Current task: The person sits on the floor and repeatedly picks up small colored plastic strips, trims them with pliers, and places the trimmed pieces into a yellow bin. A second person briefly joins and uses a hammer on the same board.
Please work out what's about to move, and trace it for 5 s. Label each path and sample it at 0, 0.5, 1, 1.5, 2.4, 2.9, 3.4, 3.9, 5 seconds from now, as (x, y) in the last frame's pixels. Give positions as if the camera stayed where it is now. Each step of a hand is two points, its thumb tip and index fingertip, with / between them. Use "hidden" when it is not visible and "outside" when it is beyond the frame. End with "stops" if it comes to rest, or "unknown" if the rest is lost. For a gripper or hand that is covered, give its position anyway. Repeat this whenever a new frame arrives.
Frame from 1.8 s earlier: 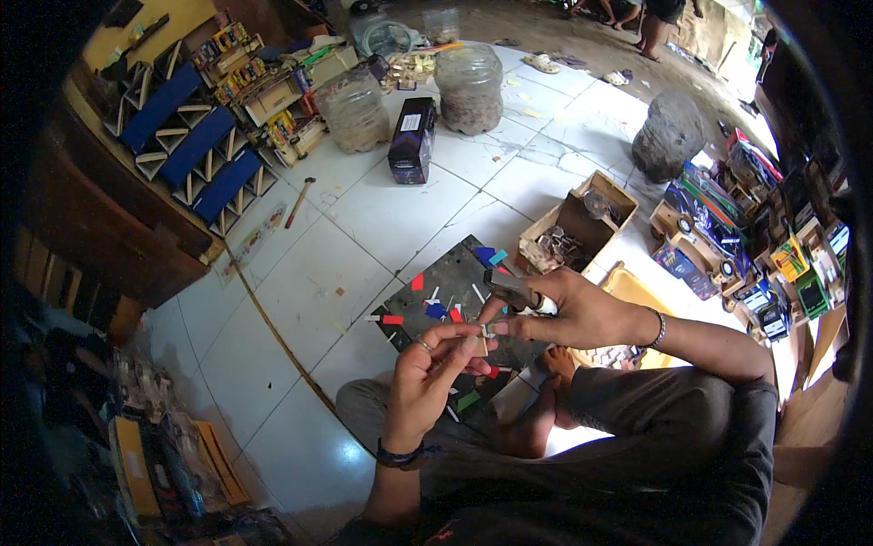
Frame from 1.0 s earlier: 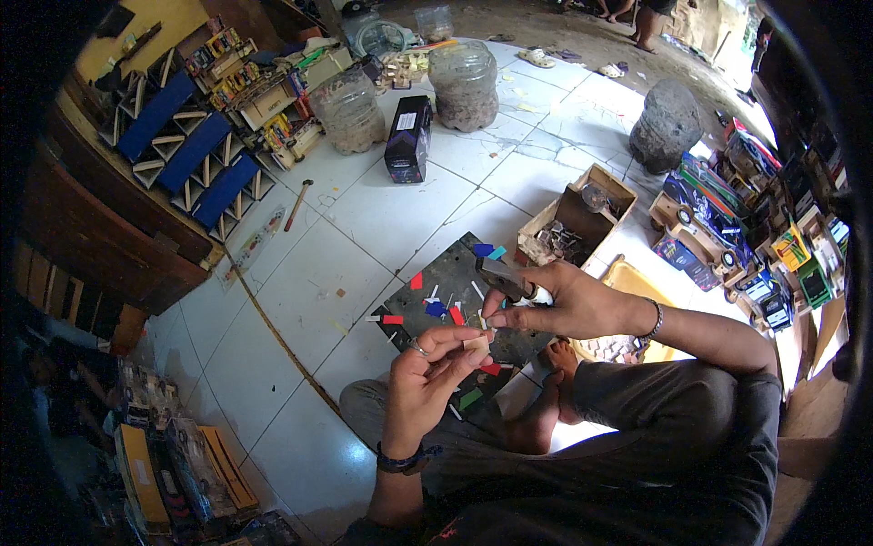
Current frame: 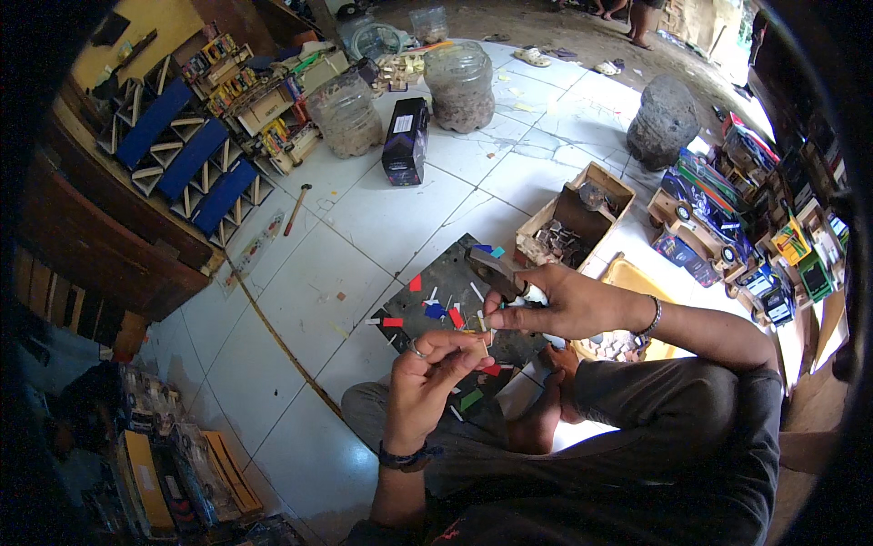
metal cutting pliers with white handles: (518, 285) (520, 279) (521, 277) (521, 276) (523, 274) (522, 277) (519, 296) (522, 294) (650, 297)
small flat wooden piece: (482, 339) (479, 335) (479, 333) (476, 330) (476, 329) (483, 333) (505, 350) (498, 338) hidden
left hand: (470, 357)/(472, 340) (465, 350)/(459, 329) (466, 348)/(459, 324) (464, 343)/(461, 321) (462, 340)/(465, 320) (468, 345)/(469, 327) (488, 355)/(496, 342) (481, 341)/(486, 318) (495, 351)/(501, 329)
right hand: (496, 326)/(488, 309) (502, 311)/(498, 310) (504, 311)/(500, 319) (501, 305)/(496, 315) (501, 304)/(497, 310) (502, 311)/(510, 314) (507, 331)/(501, 319) (512, 324)/(499, 305) (649, 310)/(652, 312)

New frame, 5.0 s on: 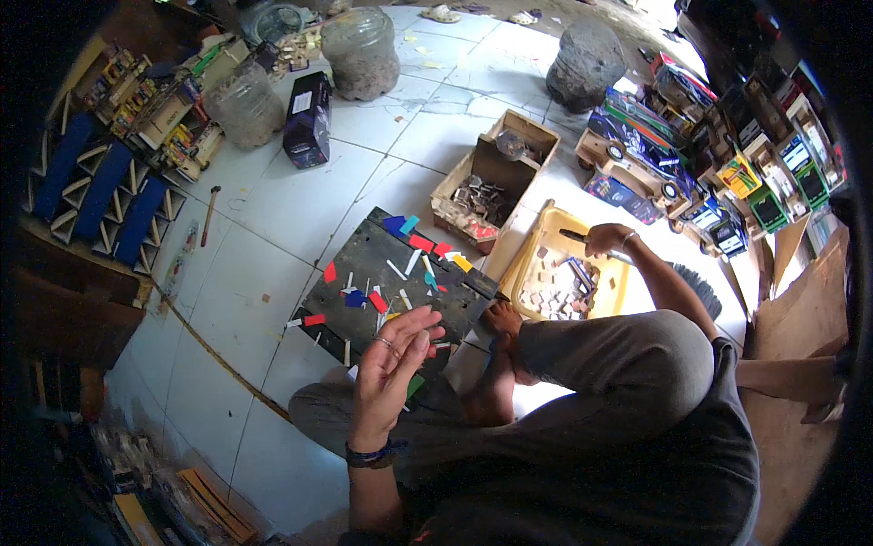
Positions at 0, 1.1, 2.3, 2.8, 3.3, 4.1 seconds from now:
metal cutting pliers with white handles: (589, 242) (555, 274) (445, 276) (447, 283) stops
small flat wooden piece: hidden hidden (390, 318) (390, 334) (397, 336) (399, 337)
small wooden tile: hidden hidden (391, 314) (391, 331) (398, 334) (399, 333)
left hand: (423, 337)/(425, 309) (434, 340)/(438, 319) (388, 338)/(373, 303) (395, 357)/(377, 318) (407, 362)/(381, 322) (407, 362)/(383, 320)
right hand: (590, 255)/(594, 256) (555, 291)/(563, 283) (465, 291)/(432, 256) (466, 287)/(429, 247) (467, 290)/(427, 251) (470, 287)/(438, 257)

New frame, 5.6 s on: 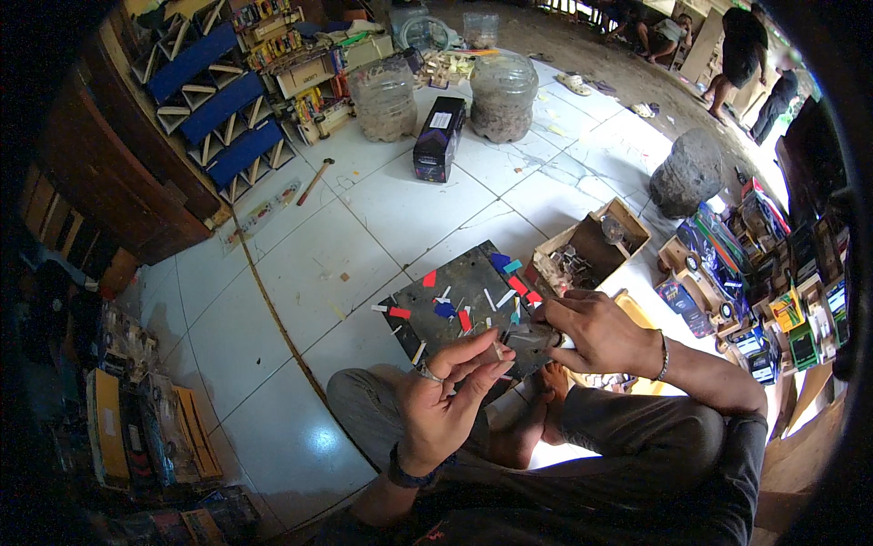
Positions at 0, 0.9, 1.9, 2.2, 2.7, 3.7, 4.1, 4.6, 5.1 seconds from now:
metal cutting pliers with white handles: (540, 337) (547, 350) (544, 322) (545, 328) (543, 348) (563, 321) (558, 289) (654, 217) (630, 359)
small flat wooden piece: (496, 351) (504, 362) (495, 355) (491, 353) (487, 357) (489, 368) (500, 373) (510, 377) (504, 378)
small wooden tile: (498, 349) (505, 361) (498, 352) (495, 351) (491, 355) (524, 354) hidden hidden hidden
left hand: (496, 374)/(489, 334) (500, 375)/(505, 345) (492, 358)/(494, 334) (491, 360)/(492, 341) (492, 362)/(489, 347) (504, 365)/(491, 354) (518, 377)/(508, 334) (508, 394)/(504, 355) (497, 413)/(487, 372)
right hand: (543, 356)/(539, 317) (549, 367)/(543, 331) (558, 334)/(556, 290) (551, 340)/(553, 302) (541, 374)/(545, 352) (539, 356)/(531, 336) (549, 316)/(556, 299) (642, 228)/(654, 229) (626, 370)/(633, 371)

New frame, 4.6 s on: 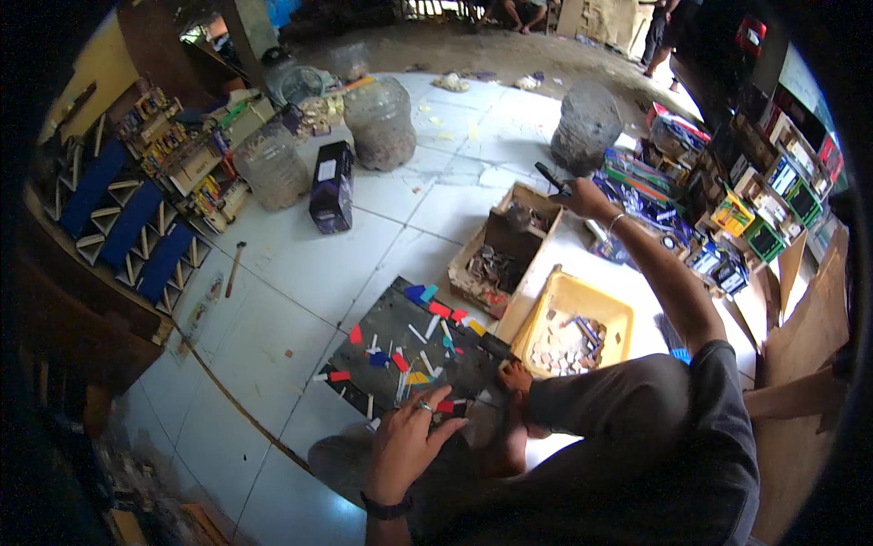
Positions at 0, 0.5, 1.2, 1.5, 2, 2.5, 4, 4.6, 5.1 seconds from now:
metal cutting pliers with white handles: (559, 186) (590, 326) (561, 356) (569, 331) (573, 326) (563, 350) (474, 350) (463, 336) (462, 347)
small flat wooden piece: (458, 403) (459, 402) (459, 401) (458, 401) (458, 402) (458, 404) (408, 372) (406, 387) (418, 398)
left hand: (462, 419)/(445, 384) (463, 438)/(441, 402) (469, 439)/(450, 403) (468, 439)/(449, 402) (469, 439)/(450, 404) (464, 439)/(445, 404) (416, 379)/(407, 364) (415, 397)/(391, 363) (423, 413)/(404, 372)
right hand: (551, 202)/(564, 197) (590, 339)/(598, 336) (565, 369)/(576, 358) (569, 358)/(582, 349) (573, 349)/(587, 344) (566, 368)/(578, 358) (478, 374)/(458, 343) (477, 339)/(449, 306) (482, 344)/(449, 320)

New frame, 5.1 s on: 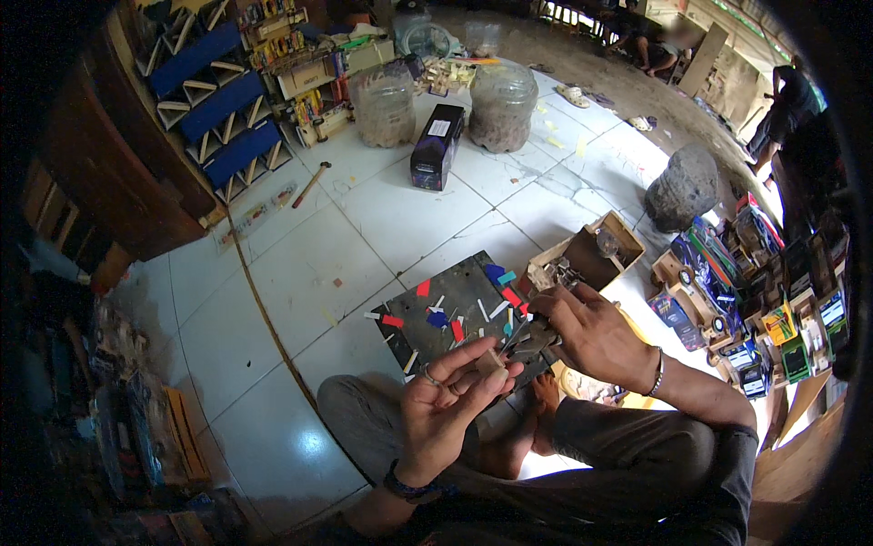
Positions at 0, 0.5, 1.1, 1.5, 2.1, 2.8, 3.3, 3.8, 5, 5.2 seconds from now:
metal cutting pliers with white handles: (537, 336) (540, 338) (536, 337) (534, 343) (542, 365) (552, 347) (550, 328) (542, 327) (531, 373) (534, 377)
small flat wooden piece: (492, 366) (495, 366) (486, 358) (487, 357) (496, 373) (501, 376) (502, 371) (484, 366) (467, 378) (468, 382)
small square wooden tile: (490, 363) (493, 364) (486, 357) (487, 354) (497, 371) (504, 375) (506, 368) (485, 365) (469, 376) (470, 380)
left hand: (492, 382)/(488, 337) (495, 384)/(490, 339) (496, 381)/(484, 333) (488, 380)/(478, 342) (489, 389)/(487, 353) (493, 389)/(497, 361) (501, 385)/(502, 360) (495, 377)/(493, 343) (495, 382)/(485, 374) (496, 385)/(484, 379)
right hand: (553, 340)/(540, 306) (555, 342)/(543, 308) (549, 350)/(540, 309) (541, 361)/(536, 321) (540, 391)/(535, 348) (564, 357)/(557, 320) (567, 335)/(562, 307) (568, 336)/(559, 300) (539, 401)/(538, 379) (537, 407)/(540, 390)

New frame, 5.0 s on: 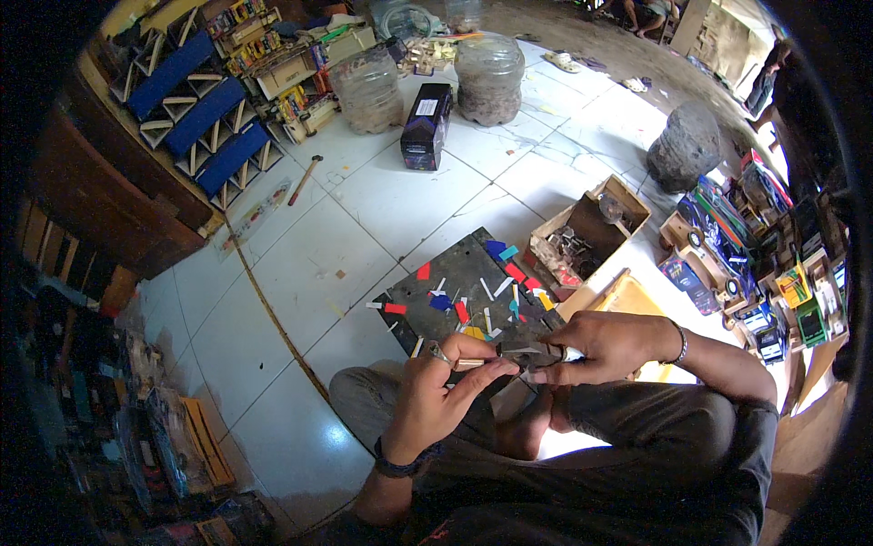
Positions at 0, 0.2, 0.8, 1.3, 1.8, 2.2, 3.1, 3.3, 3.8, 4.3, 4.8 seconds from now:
metal cutting pliers with white handles: (537, 354) (540, 358) (556, 308) (536, 309) (656, 175) (644, 330) (616, 357) (616, 356) (607, 352) (601, 350) (628, 342)
small flat wooden piece: (469, 364) (471, 369) (478, 365) (512, 366) stops
small square wooden tile: (472, 362) (473, 366) (517, 351) hidden hidden hidden hidden hidden hidden hidden hidden
left hand: (499, 366)/(489, 359) (501, 369)/(488, 363) (501, 361)/(487, 353) (525, 372)/(509, 335) (515, 374)/(503, 330) (500, 396)/(493, 354) (505, 404)/(502, 366) (505, 405)/(502, 365) (504, 403)/(501, 365) (505, 405)/(500, 367) (503, 397)/(497, 361)
right hand: (547, 383)/(546, 358) (545, 391)/(548, 370) (535, 352)/(532, 329) (533, 339)/(546, 321) (638, 184)/(650, 191) (651, 349)/(651, 348) (620, 376)/(628, 375) (621, 377)/(628, 378) (621, 375)/(624, 374) (611, 364)/(617, 365) (627, 365)/(638, 362)

